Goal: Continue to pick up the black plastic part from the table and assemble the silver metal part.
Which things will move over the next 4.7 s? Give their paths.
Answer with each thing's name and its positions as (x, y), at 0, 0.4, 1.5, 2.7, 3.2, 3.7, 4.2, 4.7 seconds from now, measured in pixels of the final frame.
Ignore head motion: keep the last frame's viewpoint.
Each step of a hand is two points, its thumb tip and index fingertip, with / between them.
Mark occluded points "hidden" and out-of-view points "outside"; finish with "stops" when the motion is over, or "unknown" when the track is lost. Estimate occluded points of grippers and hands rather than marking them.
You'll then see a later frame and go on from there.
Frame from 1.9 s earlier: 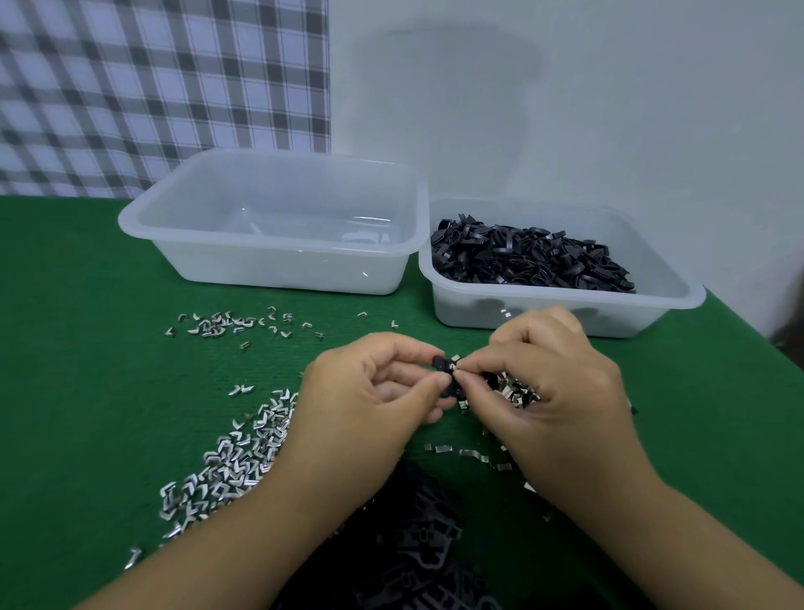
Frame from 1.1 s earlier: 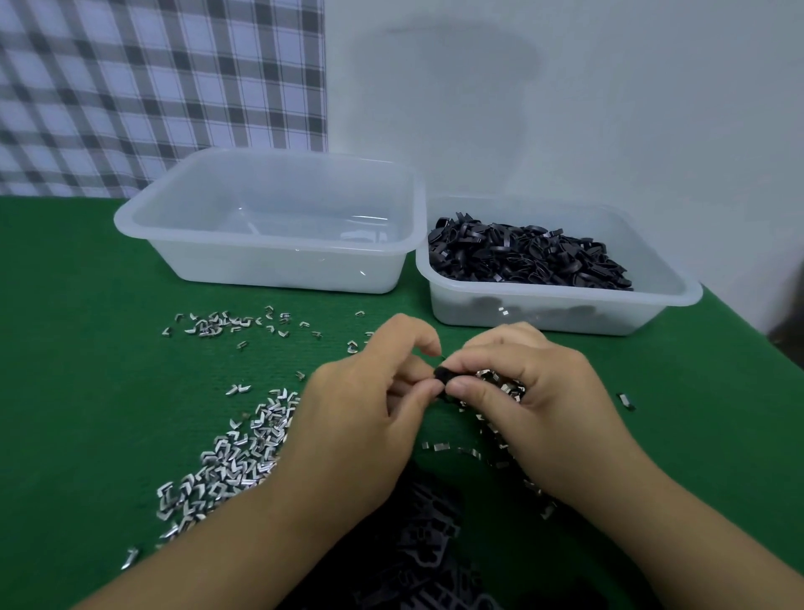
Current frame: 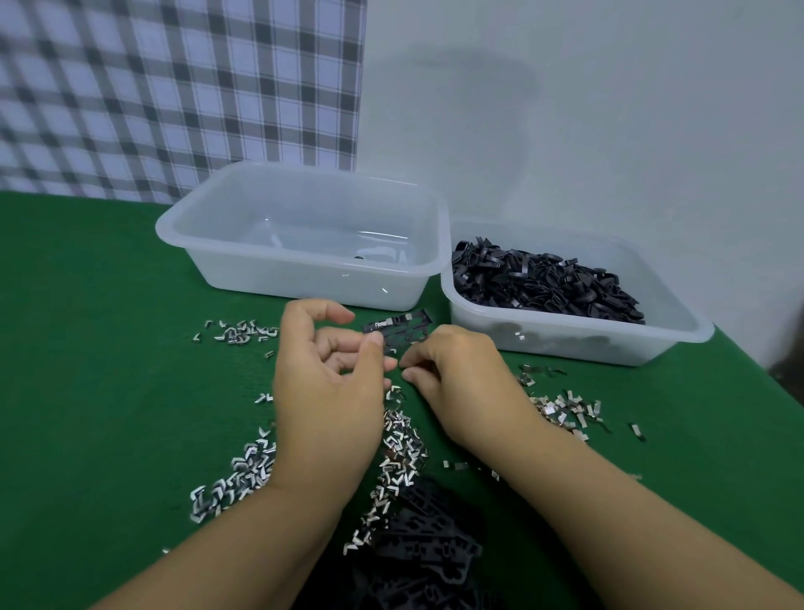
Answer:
black perforated plastic plate: (398, 331) (441, 357) (466, 392) (469, 388) (468, 390) (456, 373) (462, 381) (463, 384)
small black plastic cap: hidden hidden hidden hidden hidden (508, 367) (498, 379) (499, 384)
left hand: (375, 332)/(353, 316) (420, 360)/(427, 340) (460, 400)/(472, 387) (451, 383)/(461, 378) (447, 383)/(455, 385) (429, 364)/(439, 369) (436, 371)/(445, 371) (437, 369)/(446, 372)
right hand: (399, 362)/(390, 360) (473, 386)/(470, 357) (485, 387)/(488, 388) (530, 271)/(510, 264) (529, 296)/(518, 301) (501, 386)/(498, 352) (492, 395)/(487, 368) (493, 400)/(488, 375)

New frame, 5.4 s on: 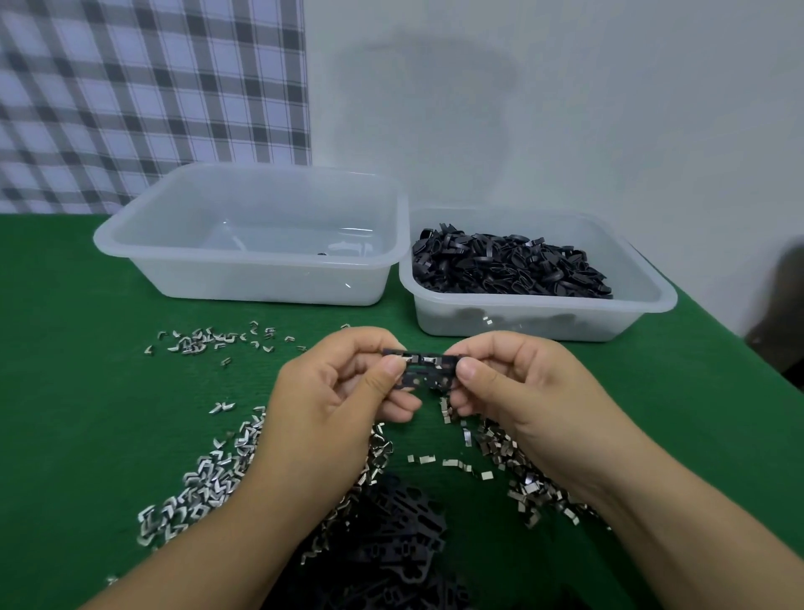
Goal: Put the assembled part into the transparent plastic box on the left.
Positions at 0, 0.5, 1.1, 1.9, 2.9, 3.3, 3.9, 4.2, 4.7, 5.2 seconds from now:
black perforated plastic plate: (421, 371) (389, 191) hidden hidden hidden hidden hidden hidden hidden hidden
black perforated plastic plate: hidden hidden hidden (427, 428) (388, 349) (395, 361) (410, 403) (414, 403) (422, 378) (424, 382)
left hand: (398, 361)/(411, 355) (380, 336)/(402, 340) (373, 346)/(402, 362) (414, 365)/(432, 377) (387, 356)/(387, 331) (389, 369)/(410, 336) (428, 377)/(429, 389) (414, 375)/(431, 385) (419, 388)/(424, 377) (426, 390)/(428, 379)
right hand: (452, 373)/(439, 368) (419, 173)/(414, 157) (417, 457)/(423, 454) (435, 425)/(409, 398) (409, 456)/(379, 443) (427, 419)/(426, 422) (432, 389)/(436, 393) (449, 377)/(445, 378) (453, 371)/(450, 371) (448, 375)/(445, 376)

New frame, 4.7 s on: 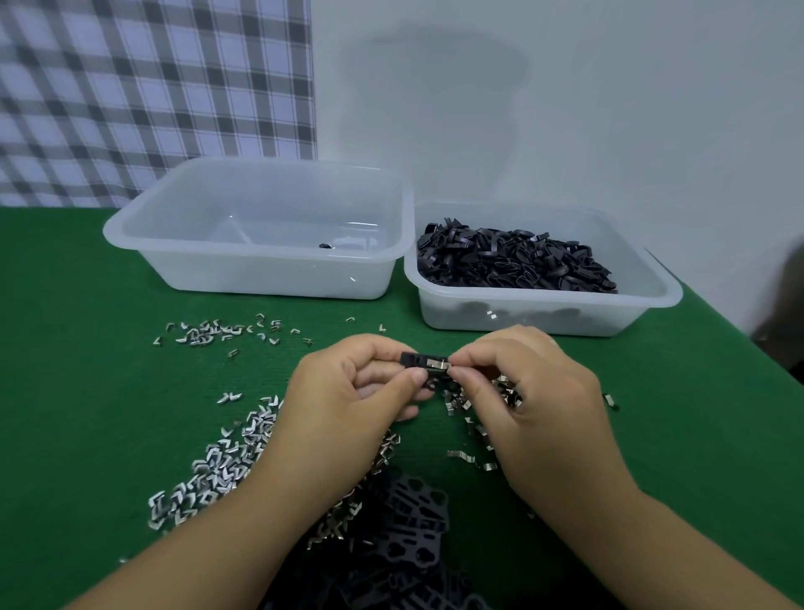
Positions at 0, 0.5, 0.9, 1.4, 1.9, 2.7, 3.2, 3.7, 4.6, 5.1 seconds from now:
black perforated plastic plate: (426, 370) (428, 374) (430, 375) (429, 373) (420, 363) (437, 419) (442, 415) (426, 370) (428, 374) (413, 354)
small silver metal clip: hidden hidden hidden (459, 455) (452, 453) (445, 403) (440, 373) (457, 361) hidden hidden
left hand: (423, 379)/(428, 369) (430, 382)/(432, 371) (434, 385)/(441, 375) (429, 386)/(444, 372) (406, 367)/(418, 355) (437, 384)/(445, 390) (431, 377)/(438, 386) (408, 364)/(414, 332) (421, 373)/(437, 355) (410, 358)/(412, 344)
right hand: (457, 363)/(454, 363) (452, 367)/(449, 369) (446, 369)/(448, 371) (442, 371)/(439, 376) (439, 460)/(444, 446) (442, 390)/(438, 382) (448, 377)/(450, 372) (468, 361)/(464, 359) (449, 376)/(449, 375) (429, 352)/(427, 357)

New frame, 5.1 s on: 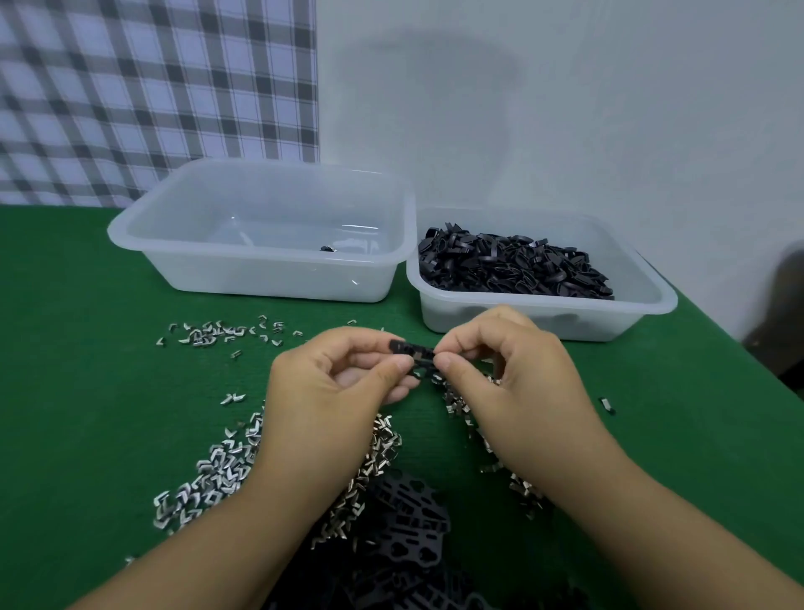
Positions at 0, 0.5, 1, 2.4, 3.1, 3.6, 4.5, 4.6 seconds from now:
black perforated plastic plate: (416, 357) (387, 337) (403, 343) (424, 372) (430, 377) (429, 376) (440, 387) (437, 381)
small silver metal clip: hidden hidden (417, 387) (433, 365) (435, 368) (437, 370) hidden hidden
left hand: (412, 362)/(415, 348) (374, 335)/(366, 330) (387, 346)/(384, 338) (428, 375)/(432, 366) (424, 384)/(438, 378) (428, 385)/(438, 380) (428, 391)/(434, 364) (419, 383)/(441, 353)
right hand: (431, 356)/(430, 361) (397, 449)/(382, 443) (419, 394)/(417, 395) (440, 365)/(431, 357) (431, 380)/(424, 363) (440, 370)/(444, 369) (428, 398)/(422, 392) (423, 388)/(416, 377)

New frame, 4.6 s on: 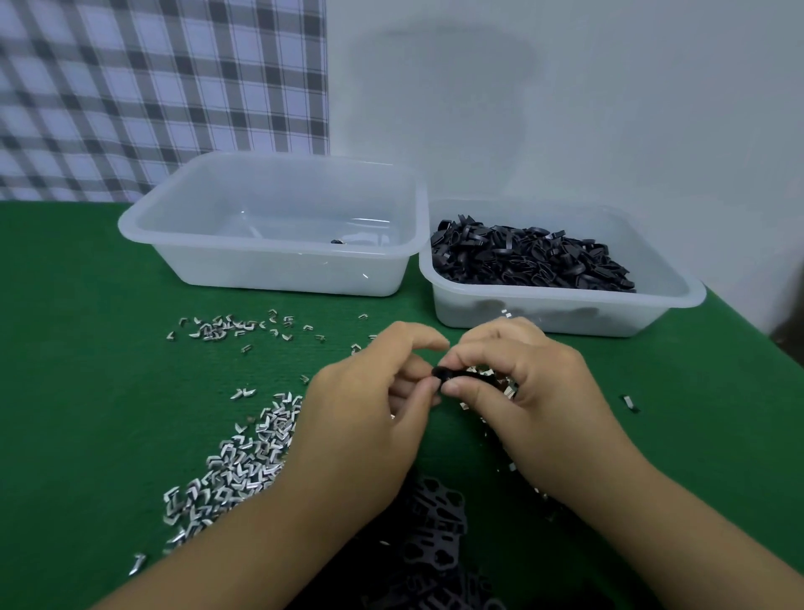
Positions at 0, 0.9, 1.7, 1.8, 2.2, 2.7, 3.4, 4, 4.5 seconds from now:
black perforated plastic plate: (452, 376) (394, 321) (430, 348) (432, 350) (438, 359) (439, 364) (444, 369) (452, 376) (444, 367)
small silver metal clip: hidden (408, 408) (456, 353) (462, 345) (457, 354) (445, 359) hidden hidden hidden
left hand: (434, 378)/(457, 347) (372, 328)/(376, 307) (408, 353)/(422, 329) (410, 354)/(420, 327) (425, 362)/(436, 344) (429, 372)/(447, 355) (441, 377)/(451, 364) (440, 378)/(450, 356) (430, 365)/(437, 354)
right hand: (437, 384)/(431, 373) (412, 414)/(412, 416) (456, 350)/(444, 322) (457, 355)/(452, 321) (463, 354)/(465, 353) (456, 365)/(464, 364) (444, 381)/(440, 374) (491, 282)/(492, 275) (502, 235)/(489, 229)

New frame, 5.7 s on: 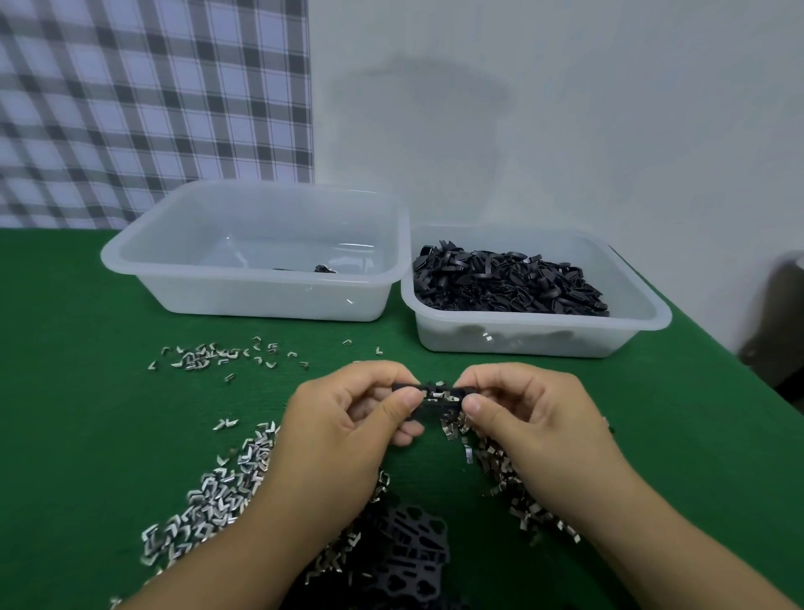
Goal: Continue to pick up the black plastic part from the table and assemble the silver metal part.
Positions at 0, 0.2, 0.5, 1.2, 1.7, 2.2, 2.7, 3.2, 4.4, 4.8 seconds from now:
black perforated plastic plate: (431, 400) (439, 376) (357, 192) hidden hidden hidden hidden hidden hidden hidden
black perforated plastic plate: (413, 560) (413, 560) (427, 531) (459, 464) (425, 413) (425, 400) (404, 386) (409, 409) (410, 411) (431, 411)
small black plastic cap: (466, 396) (475, 364) hidden hidden hidden hidden hidden hidden hidden hidden
small silver metal clip: hidden hidden hidden hidden hidden hidden hidden (443, 402) hidden (439, 382)
left hand: (416, 396)/(429, 393) (411, 375)/(429, 358) (427, 389)/(437, 399) (433, 445)/(455, 446) (390, 398)/(419, 404) (414, 388)/(416, 374) (395, 376)/(397, 372) (405, 393)/(429, 390) (409, 395)/(416, 402) (416, 403)/(430, 383)
right hand: (456, 403)/(447, 405) (465, 365)/(449, 357) (382, 174)/(374, 165) (476, 369)/(466, 364) (435, 431)/(428, 371) (448, 390)/(443, 358) (438, 420)/(430, 416) (445, 404)/(443, 402) (432, 413)/(429, 400) (458, 385)/(456, 377)

